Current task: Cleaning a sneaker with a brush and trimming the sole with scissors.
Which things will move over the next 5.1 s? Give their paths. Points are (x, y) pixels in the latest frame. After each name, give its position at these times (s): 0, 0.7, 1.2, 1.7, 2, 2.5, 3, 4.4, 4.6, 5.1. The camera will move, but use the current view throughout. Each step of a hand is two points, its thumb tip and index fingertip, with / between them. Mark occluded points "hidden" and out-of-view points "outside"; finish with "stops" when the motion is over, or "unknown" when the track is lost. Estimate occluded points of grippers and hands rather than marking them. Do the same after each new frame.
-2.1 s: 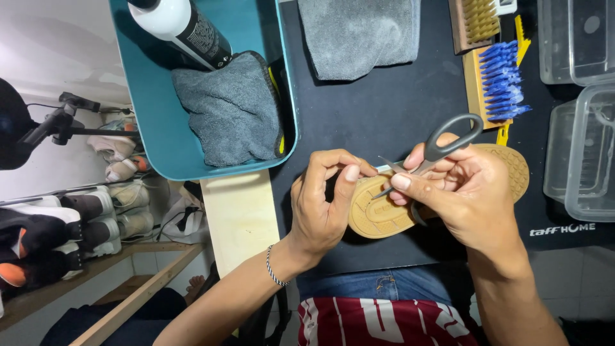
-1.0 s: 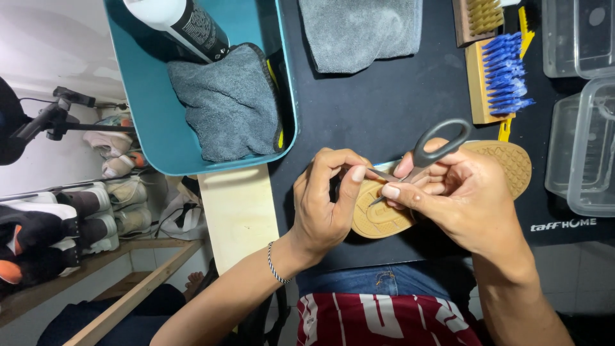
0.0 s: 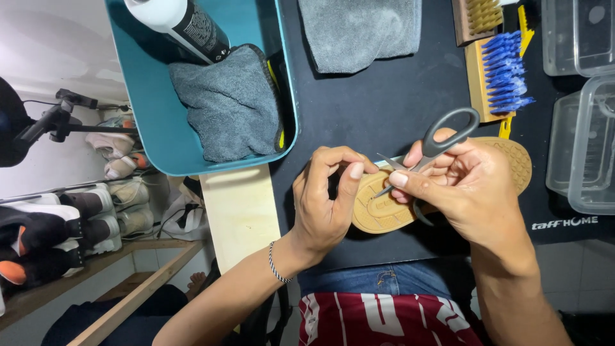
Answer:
black-handled scissors: (420, 165) (416, 170) (413, 166) (444, 154) (446, 155) (449, 151) (458, 149) (455, 156) (454, 156) (477, 159)
left hand: (356, 167)/(359, 163) (354, 163)/(357, 159) (354, 161)/(355, 156) (363, 183)/(362, 185) (368, 193)/(374, 192) (379, 188)/(370, 192) (306, 197)/(311, 198) (241, 47)/(217, 87) (218, 45)/(213, 32) (410, 249)/(404, 165)
right hand: (393, 177)/(407, 167) (389, 185)/(400, 170) (388, 182)/(397, 167) (420, 157)/(439, 152) (416, 160)/(435, 155) (418, 157)/(437, 152) (426, 157)/(443, 149) (425, 162)/(443, 154) (426, 163)/(443, 155) (453, 165)/(469, 155)

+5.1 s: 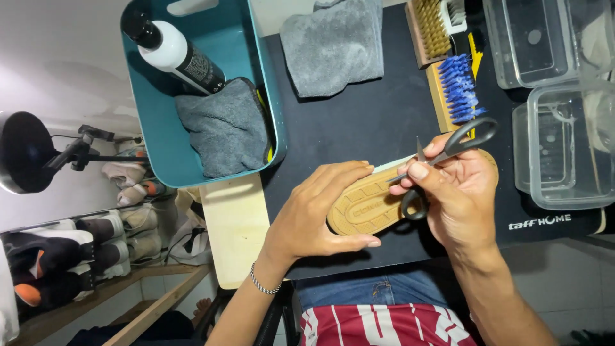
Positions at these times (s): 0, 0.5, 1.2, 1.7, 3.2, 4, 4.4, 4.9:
black-handled scissors: (434, 161) (441, 203) (435, 206) (433, 207) (426, 195) (417, 207) (406, 205) (407, 207)
left hand: (382, 244)/(369, 169) (385, 235)/(372, 176) (385, 231)/(369, 173) (384, 231)/(369, 173) (221, 120)/(220, 120) (370, 249)/(354, 173) (369, 244)/(350, 171) (369, 242)/(348, 170)
right hand: (414, 167)/(428, 158) (415, 209)/(434, 197) (404, 213)/(424, 209) (401, 212)/(420, 214) (398, 204)/(415, 198) (387, 218)/(406, 210) (380, 215)/(395, 210) (376, 218)/(394, 214)

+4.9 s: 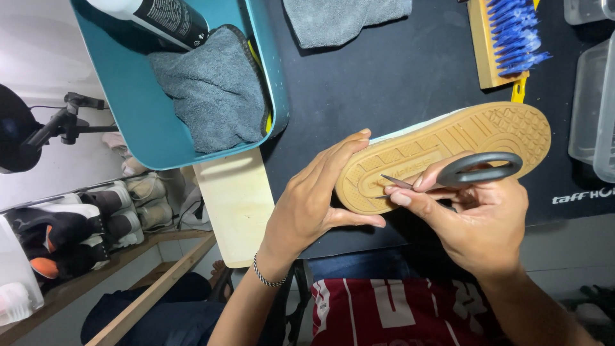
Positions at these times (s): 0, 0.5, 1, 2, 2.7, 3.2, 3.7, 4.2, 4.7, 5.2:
black-handled scissors: (435, 185) (438, 191) (434, 188) (471, 174) (502, 162) (499, 165) (463, 165) (460, 168) (454, 166) (453, 162)
sneaker with tan rubber sole: (442, 157) (442, 157) (444, 157) (444, 157) (449, 169) stops
left hand: (388, 227)/(364, 143) (390, 226)/(364, 144) (390, 226)/(365, 145) (372, 193)/(369, 193) (188, 125)/(190, 135) (367, 234)/(328, 159) (410, 228)/(380, 155) stops
right hand: (396, 198)/(420, 194) (393, 197)/(418, 200) (394, 196)/(418, 197) (442, 172)/(458, 169) (471, 163)/(489, 161) (459, 169)/(481, 165) (425, 174)/(446, 171) (420, 172)/(444, 176) (416, 175)/(437, 177) (418, 176)/(439, 170)

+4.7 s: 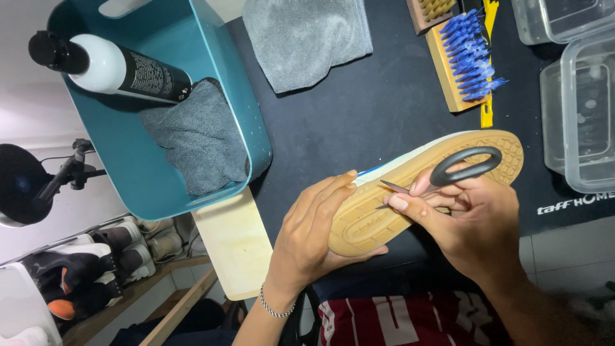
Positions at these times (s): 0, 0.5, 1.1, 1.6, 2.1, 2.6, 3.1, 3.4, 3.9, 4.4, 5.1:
black-handled scissors: (429, 189) (428, 185) (434, 183) (433, 185) (473, 170) (481, 168) (460, 176) (443, 193) (437, 196) (434, 201) (441, 212)
left hand: (391, 252)/(351, 190) (390, 253)/(352, 191) (392, 267)/(351, 189) (362, 210)/(363, 204) (377, 205)/(368, 209) (319, 207)/(314, 199) (187, 190)/(152, 166) (382, 273)/(342, 195) (379, 253)/(348, 195) stops
right hand: (394, 200)/(414, 201) (396, 201)/(415, 194) (403, 194)/(421, 187) (399, 194)/(416, 185) (441, 164)/(458, 168) (445, 164)/(464, 166) (428, 178)/(447, 178) (408, 199)/(426, 197) (400, 205)/(419, 205) (397, 212)/(417, 213) (407, 220)/(424, 218)

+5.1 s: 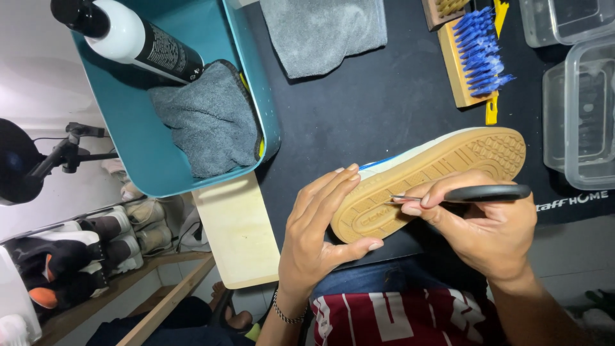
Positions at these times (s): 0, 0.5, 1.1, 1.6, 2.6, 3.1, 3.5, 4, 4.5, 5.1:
black-handled scissors: (446, 198) (445, 194) (449, 191) (428, 188) (421, 186) (424, 182) (420, 184) (416, 182) (427, 175) (431, 177)
left hand: (385, 240)/(356, 180) (385, 242)/(355, 178) (384, 242)/(353, 176) (383, 242)/(352, 174) (385, 244)/(349, 174) (387, 242)/(348, 174) (383, 235)/(354, 182) (386, 240)/(355, 183) (377, 228)/(348, 189) (379, 204)/(373, 203)
right hand: (412, 206)/(429, 204) (407, 202)/(424, 201) (412, 196)/(430, 199) (393, 199)/(409, 196) (389, 199)/(405, 196) (393, 193)/(409, 189) (388, 196)/(404, 191) (384, 195)/(399, 188) (398, 186)/(415, 181) (402, 187)/(417, 181)

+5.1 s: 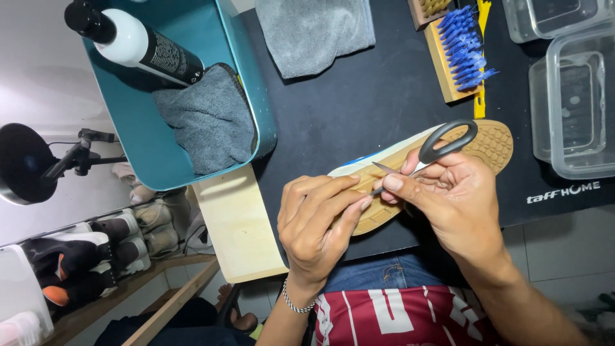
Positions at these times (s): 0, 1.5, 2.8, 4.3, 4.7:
black-handled scissors: (417, 169) (446, 168) (445, 172) (453, 166) (462, 161)
left hand: (366, 194)/(360, 193) (348, 188)/(364, 168) (346, 187)/(364, 168) (399, 186)/(397, 194) (312, 183)/(314, 179)
right hand: (390, 179)/(404, 173) (414, 176)/(429, 174) (410, 180)/(430, 183) (420, 178)/(440, 173) (430, 168)/(450, 162)

